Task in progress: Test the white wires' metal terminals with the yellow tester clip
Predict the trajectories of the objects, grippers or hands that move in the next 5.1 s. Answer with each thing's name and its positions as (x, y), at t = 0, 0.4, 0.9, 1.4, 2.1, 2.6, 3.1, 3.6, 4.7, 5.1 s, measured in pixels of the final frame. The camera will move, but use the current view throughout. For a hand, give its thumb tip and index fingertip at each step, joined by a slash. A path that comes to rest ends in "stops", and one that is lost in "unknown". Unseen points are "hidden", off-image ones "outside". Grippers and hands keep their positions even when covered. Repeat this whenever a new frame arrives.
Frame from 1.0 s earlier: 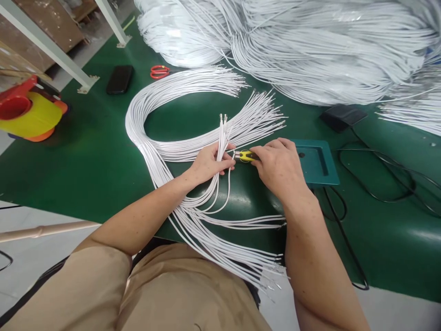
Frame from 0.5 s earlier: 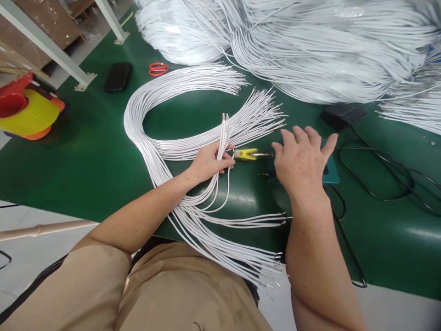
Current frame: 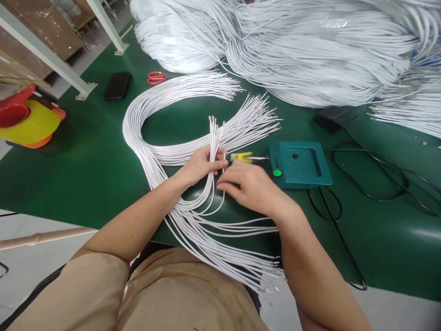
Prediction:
left hand: (230, 164)/(227, 155) (228, 160)/(232, 152) (232, 160)/(237, 152) (235, 165)/(226, 158) (234, 164)/(222, 159) (231, 163)/(235, 145) (231, 162)/(234, 149) (231, 165)/(232, 150) (229, 163)/(228, 154) (228, 161)/(230, 153)
right hand: (223, 180)/(222, 183) (225, 186)/(230, 200) (234, 153)/(235, 159) (230, 152)/(235, 157) (235, 152)/(234, 153) (237, 152)/(240, 159) (237, 154)/(234, 163) (255, 158)/(250, 161) (235, 169)/(231, 169) (221, 203)/(224, 214)

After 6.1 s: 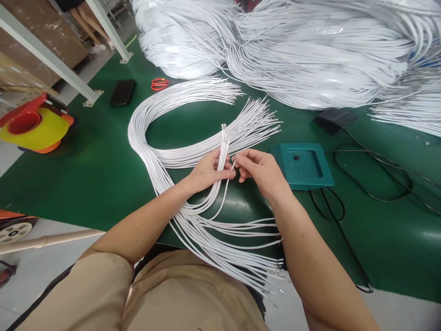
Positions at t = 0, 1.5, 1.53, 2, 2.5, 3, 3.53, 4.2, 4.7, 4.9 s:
left hand: (236, 175)/(228, 161) (234, 165)/(233, 151) (234, 165)/(234, 151) (233, 165)/(233, 154) (233, 164)/(235, 149) (233, 165)/(234, 154) (231, 164)/(235, 154) (233, 165)/(231, 154) stops
right hand: (234, 153)/(236, 162) (232, 158)/(235, 159) (232, 157)/(234, 159) (236, 164)/(242, 168) (233, 156)/(232, 157) (237, 153)/(235, 157) (236, 159)/(233, 167) (257, 160)/(249, 163) (256, 156)/(252, 157) (271, 148)/(272, 141)

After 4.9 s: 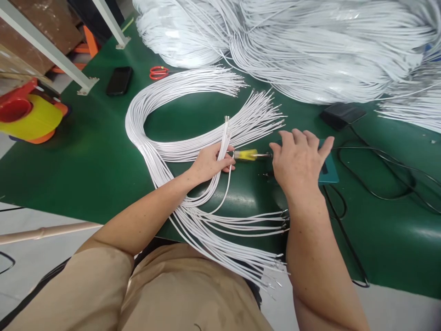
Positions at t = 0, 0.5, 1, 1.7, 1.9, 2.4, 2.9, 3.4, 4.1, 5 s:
left hand: (235, 161)/(233, 151) (236, 161)/(228, 149) (236, 163)/(230, 153) (236, 158)/(226, 151) (238, 160)/(226, 152) (235, 156)/(234, 150) (238, 161)/(225, 159) (241, 160)/(224, 157) (235, 160)/(239, 146) (238, 162)/(236, 150)
right hand: (275, 143)/(276, 135) (255, 145)/(245, 145) (245, 152)/(241, 159) (243, 146)/(238, 155) (236, 152)/(234, 156) (257, 149)/(245, 166) (237, 149)/(239, 154) (240, 148)/(236, 147) (241, 152)/(243, 156) (240, 152)/(238, 153)

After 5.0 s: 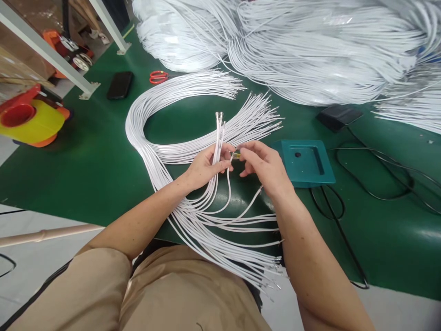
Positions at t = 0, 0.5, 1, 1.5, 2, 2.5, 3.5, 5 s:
left hand: (236, 163)/(233, 152) (232, 162)/(229, 150) (232, 160)/(230, 149) (236, 162)/(237, 152) (236, 160)/(234, 151) (231, 160)/(230, 150) (230, 157)/(226, 146) (238, 161)/(220, 160)
right hand: (238, 153)/(235, 154) (249, 155)/(246, 155) (256, 155)/(249, 157) (242, 152)/(235, 155) (241, 155)/(237, 157) (260, 155)/(252, 159) (221, 182)/(220, 186) (235, 150)/(237, 156)

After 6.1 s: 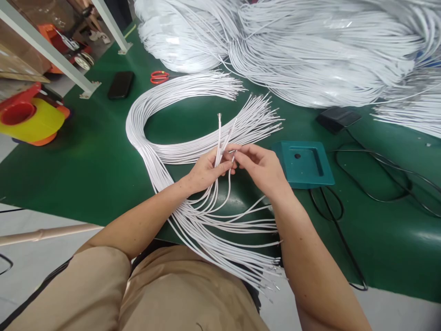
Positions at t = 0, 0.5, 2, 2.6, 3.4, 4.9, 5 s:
left hand: (235, 164)/(240, 148) (233, 160)/(232, 148) (229, 157)/(231, 153) (242, 166)/(223, 164) (242, 167)/(225, 165) (233, 164)/(233, 151) (232, 165)/(234, 152)
right hand: (238, 152)/(235, 157) (254, 156)/(250, 158) (220, 206)/(226, 216) (240, 148)/(242, 157) (242, 142)/(239, 157) (261, 156)/(253, 161) (261, 156)/(253, 161)

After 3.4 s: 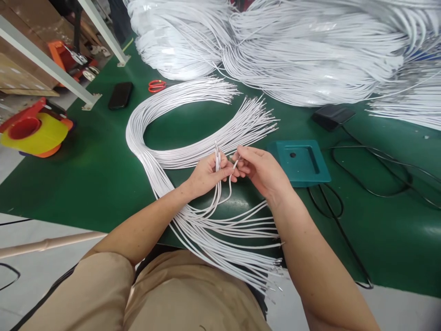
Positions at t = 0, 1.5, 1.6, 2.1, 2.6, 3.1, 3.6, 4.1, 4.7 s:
left hand: (238, 168)/(221, 168) (230, 166)/(230, 154) (230, 167)/(231, 154) (228, 167)/(227, 153) (228, 160)/(228, 157) (236, 173)/(233, 152) (235, 166)/(223, 159) (236, 169)/(224, 164) (233, 165)/(233, 149)
right hand: (236, 144)/(234, 158) (257, 157)/(250, 162) (257, 157)/(250, 162) (268, 147)/(267, 139) (219, 193)/(222, 199) (229, 159)/(231, 159) (231, 154)/(236, 161) (232, 146)/(233, 160) (232, 154)/(230, 159)

